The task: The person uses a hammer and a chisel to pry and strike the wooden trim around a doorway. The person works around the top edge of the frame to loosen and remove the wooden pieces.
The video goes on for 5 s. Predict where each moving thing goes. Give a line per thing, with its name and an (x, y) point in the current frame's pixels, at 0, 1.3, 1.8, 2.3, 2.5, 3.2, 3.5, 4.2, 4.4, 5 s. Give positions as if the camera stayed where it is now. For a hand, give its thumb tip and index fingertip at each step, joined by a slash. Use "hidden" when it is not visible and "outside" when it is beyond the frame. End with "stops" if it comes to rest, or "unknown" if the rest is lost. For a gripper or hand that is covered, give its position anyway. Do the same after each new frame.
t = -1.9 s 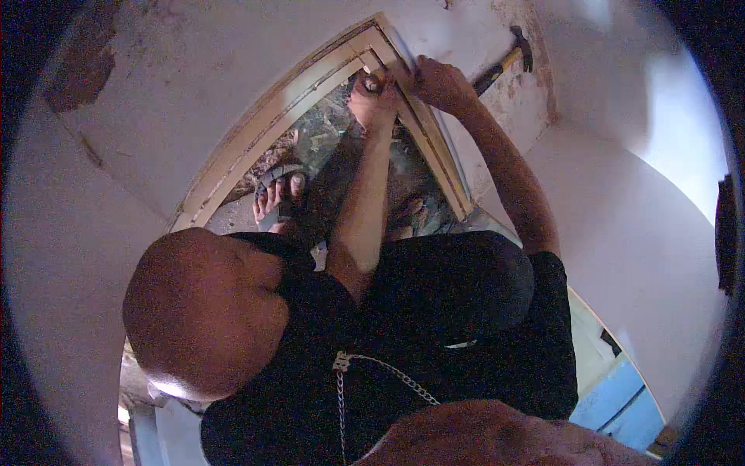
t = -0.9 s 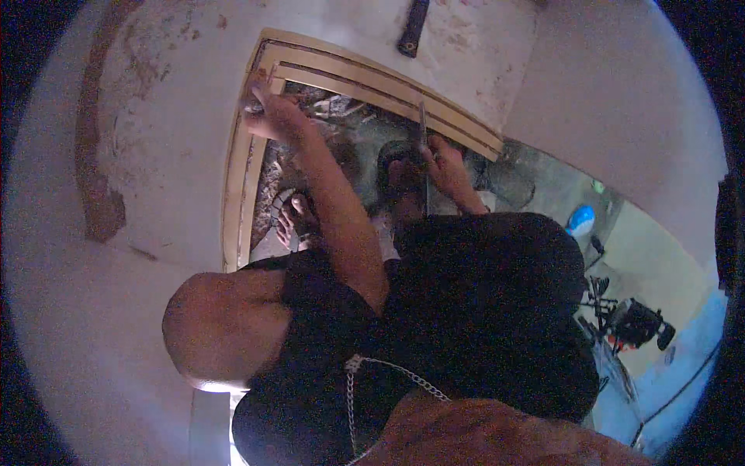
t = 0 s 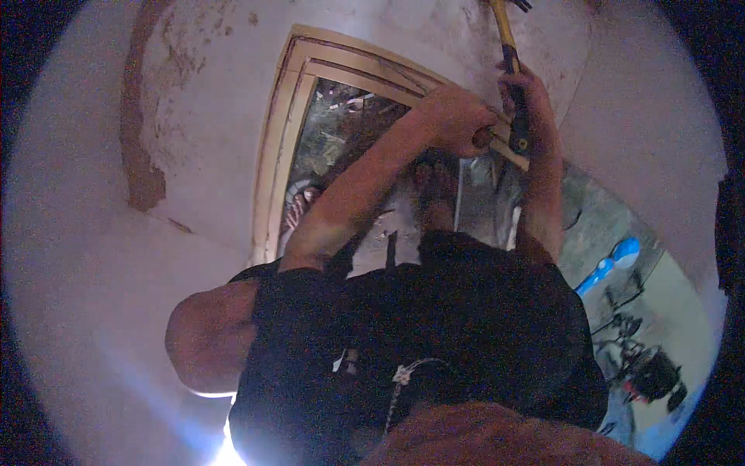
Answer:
claw hammer with yellow and black handle: (510, 58) (553, 204) (528, 199) (516, 189) (530, 191) (528, 190) (525, 190) (518, 190) (515, 186) (516, 201)
chisel with dark handle: (468, 130) (499, 115) (492, 111) (486, 102) (482, 99) (494, 98) (488, 106) (483, 101) (480, 105) (476, 101)
left hand: (475, 147)/(474, 132) (503, 125)/(500, 107) (493, 119)/(494, 103) (481, 112)/(482, 92) (486, 113)/(484, 92) (497, 109)/(495, 93) (490, 116)/(486, 98) (483, 110)/(480, 94) (483, 113)/(480, 97) (480, 111)/(474, 92)
right hand: (506, 70)/(499, 69) (548, 196)/(537, 192) (516, 191)/(504, 193) (502, 180)/(489, 184) (520, 183)/(507, 179) (519, 182)/(505, 181) (516, 178)/(496, 184) (513, 180)/(494, 179) (504, 172)/(484, 174) (513, 178)/(495, 178)

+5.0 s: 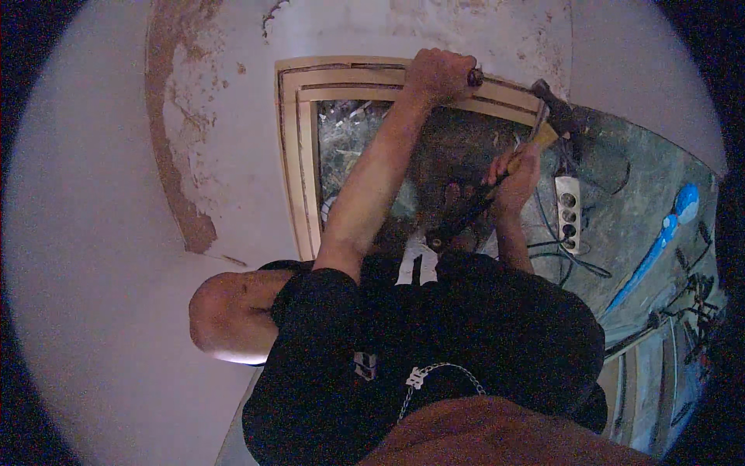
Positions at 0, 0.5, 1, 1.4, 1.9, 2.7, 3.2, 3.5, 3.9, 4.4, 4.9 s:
claw hammer with yellow and black handle: (516, 163) (493, 152) (509, 157) (493, 151) (489, 148) (471, 143) (481, 148) (476, 147) (481, 146) (505, 147) (535, 160)
chisel with dark handle: (468, 76) (455, 72) (451, 73) (445, 73) (436, 68) (426, 70) (420, 69) (414, 68) (406, 66) (388, 40) (494, 91)
left hand: (475, 84)/(463, 68) (467, 75)/(450, 65) (466, 76)/(446, 65) (462, 73)/(437, 63) (443, 72)/(431, 63) (437, 66)/(420, 58) (423, 69)/(416, 59) (425, 72)/(412, 60) (431, 77)/(403, 62) (434, 45)/(403, 40) (506, 97)/(498, 80)
right hand: (525, 143)/(508, 149) (502, 138)/(485, 151) (523, 141)/(507, 143) (497, 138)/(482, 144) (503, 131)/(484, 137) (474, 129)/(461, 139) (494, 130)/(477, 138) (484, 127)/(468, 136) (490, 128)/(473, 134) (518, 131)/(500, 134) (552, 143)/(531, 144)

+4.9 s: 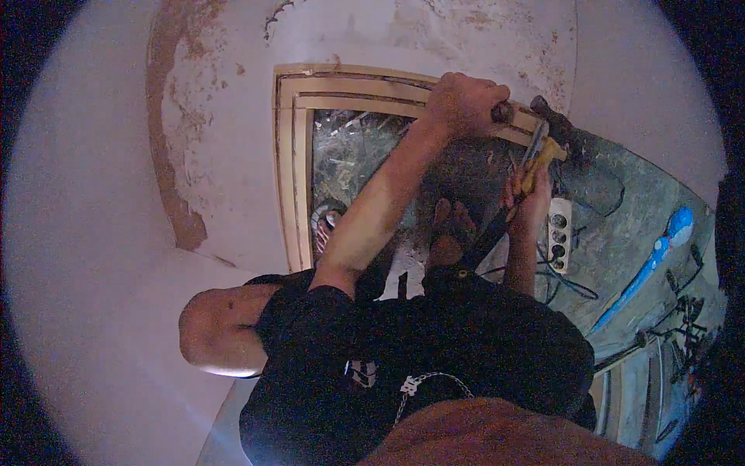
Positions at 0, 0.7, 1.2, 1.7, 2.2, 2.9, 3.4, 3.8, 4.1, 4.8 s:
claw hammer with yellow and black handle: (529, 182) (541, 184) (548, 194) (558, 199) (528, 190) (535, 192) (522, 191) (532, 194) (525, 192) (522, 190)
chisel with dark handle: (492, 111) (495, 102) (509, 110) (522, 108) (517, 112) (513, 104) (505, 103) (501, 106) (496, 107) (490, 93)
left hand: (504, 117)/(497, 100) (501, 105)/(497, 92) (514, 121)/(508, 101) (521, 109)/(516, 99) (514, 118)/(511, 107) (514, 106)/(505, 96) (507, 107)/(499, 94) (501, 112)/(496, 96) (495, 111)/(489, 98) (496, 102)/(489, 88)
right hand: (547, 165)/(526, 165) (561, 166)/(543, 162) (568, 175)/(552, 173) (580, 189)/(565, 180) (551, 176)/(532, 177) (551, 178)/(533, 178) (542, 174)/(522, 181) (547, 177)/(527, 178) (537, 175)/(516, 177) (539, 176)/(519, 174)

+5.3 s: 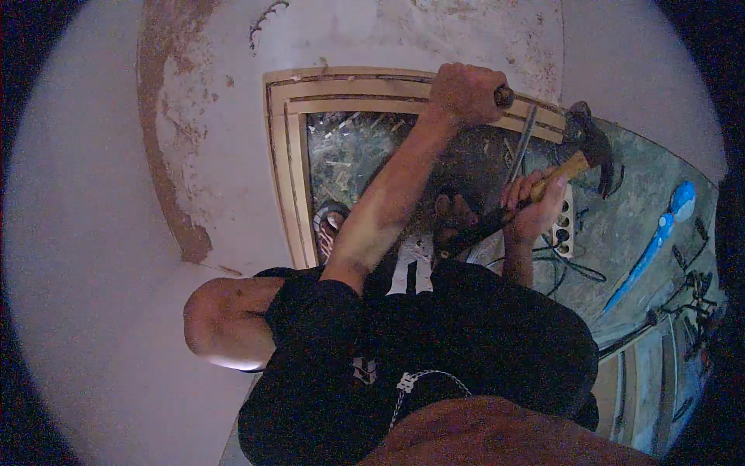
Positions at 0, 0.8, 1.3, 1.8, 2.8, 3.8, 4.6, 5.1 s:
claw hammer with yellow and black handle: (539, 190) (521, 184) (493, 179) (520, 182) (503, 175) (485, 172) (505, 178) (505, 177)
chisel with dark handle: (496, 96) (488, 88) (466, 85) (483, 92) (474, 88) (439, 78) (455, 85) (461, 86)
left hand: (502, 102)/(496, 87) (497, 96)/(484, 84) (478, 95)/(465, 81) (493, 100)/(483, 84) (484, 91)/(474, 81) (451, 87)/(443, 73) (478, 91)/(464, 80) (474, 94)/(465, 79)
right hand: (565, 176)/(545, 173) (535, 172)/(516, 175) (509, 166)/(489, 173) (537, 166)/(515, 169) (522, 163)/(502, 169) (498, 159)/(482, 166) (519, 164)/(498, 167) (515, 162)/(499, 169)

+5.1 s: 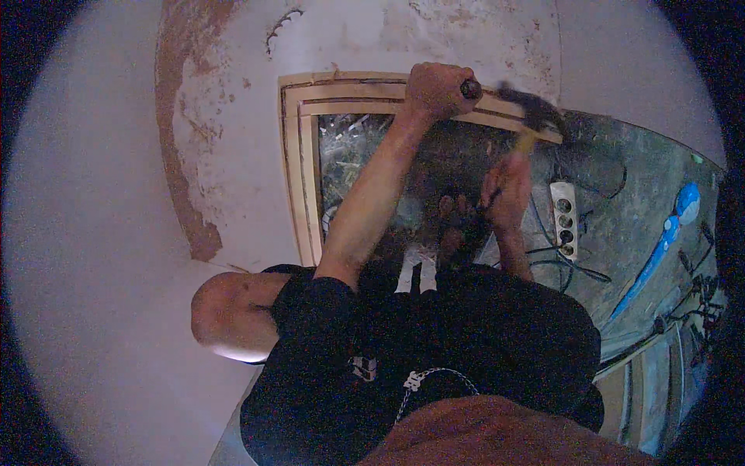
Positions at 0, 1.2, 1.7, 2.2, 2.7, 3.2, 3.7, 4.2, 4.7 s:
claw hammer with yellow and black handle: (506, 174) (508, 171) (494, 163) (505, 166) (487, 159) (499, 165) (500, 164) (510, 159) (524, 166)
chisel with dark handle: (463, 89) (460, 87) (458, 86) (456, 86) (452, 85) (451, 87) (447, 87) (416, 93) (458, 112)
left hand: (476, 97)/(466, 82) (468, 95)/(458, 83) (466, 96)/(454, 83) (470, 95)/(451, 82) (465, 93)/(447, 83) (456, 92)/(444, 84) (457, 95)/(434, 82) (438, 95)/(416, 89) (485, 110)/(468, 105)
right hand: (515, 159)/(501, 167) (515, 152)/(498, 157) (508, 148)/(491, 159) (513, 146)/(496, 153) (496, 144)/(484, 155) (508, 145)/(494, 155) (502, 141)/(489, 153) (522, 139)/(504, 145) (538, 148)/(521, 150)

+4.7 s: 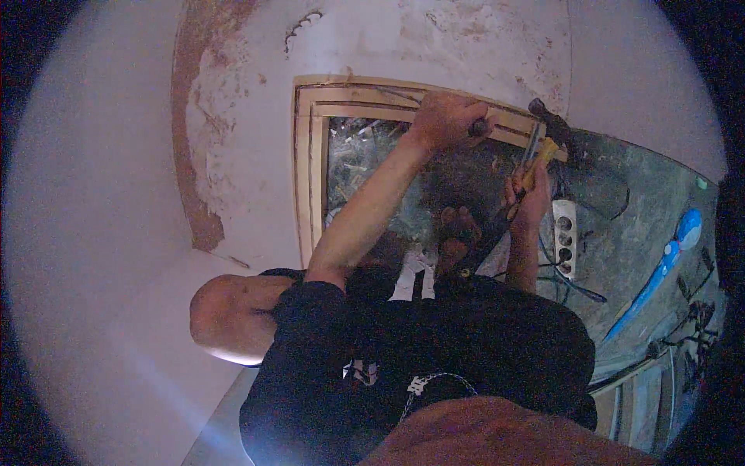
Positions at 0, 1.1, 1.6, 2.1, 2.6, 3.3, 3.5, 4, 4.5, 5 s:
claw hammer with yellow and black handle: (527, 181) (531, 191) (496, 186) (500, 189) (495, 182) (488, 172) (479, 174) (507, 178) (487, 180) (486, 179)
chisel with dark handle: (466, 123) (469, 106) (464, 106) (464, 105) (461, 102) (431, 98) (432, 100) (454, 116) (451, 110) (452, 109)
left hand: (492, 123)/(476, 117) (480, 110)/(475, 101) (473, 109)/(472, 100) (470, 104)/(466, 97) (469, 102)/(465, 97) (448, 100)/(431, 93) (454, 103)/(437, 97) (479, 115)/(458, 110) (471, 114)/(457, 102) (470, 115)/(456, 99)
right hand: (542, 163)/(525, 165) (547, 173)/(529, 172) (517, 172)/(499, 178) (509, 170)/(494, 177) (505, 162)/(491, 169) (493, 155)/(479, 164) (486, 159)/(473, 166) (518, 162)/(501, 166) (501, 163)/(485, 172) (501, 156)/(488, 164)

